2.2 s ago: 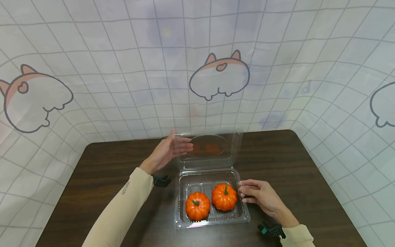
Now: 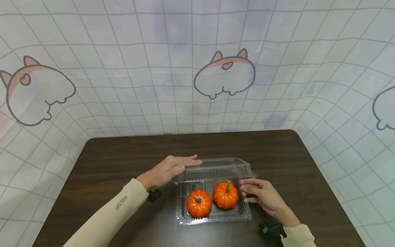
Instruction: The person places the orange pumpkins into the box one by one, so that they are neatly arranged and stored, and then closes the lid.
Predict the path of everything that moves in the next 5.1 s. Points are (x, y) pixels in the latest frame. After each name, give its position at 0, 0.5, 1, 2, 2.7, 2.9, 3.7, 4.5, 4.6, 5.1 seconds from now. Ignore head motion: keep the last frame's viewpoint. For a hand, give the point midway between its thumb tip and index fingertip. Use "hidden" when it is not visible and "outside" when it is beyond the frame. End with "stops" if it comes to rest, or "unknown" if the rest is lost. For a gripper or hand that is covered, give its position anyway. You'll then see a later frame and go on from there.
left hand: (193, 163) (194, 174) (195, 185) (196, 200) (196, 199) (197, 198) (198, 197) (170, 183) (169, 184) (175, 201)
right hand: (239, 183) (240, 181) (242, 180) (243, 179) (241, 184) (244, 191) (244, 213) stops

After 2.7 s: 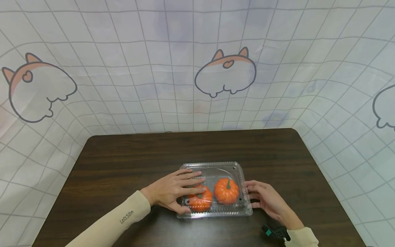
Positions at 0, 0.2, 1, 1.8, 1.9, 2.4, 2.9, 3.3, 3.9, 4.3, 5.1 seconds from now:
left hand: (197, 196) (197, 196) (199, 195) (171, 180) (170, 182) (175, 198) (177, 205) (180, 213) stops
right hand: (242, 182) (244, 189) (244, 210) stops

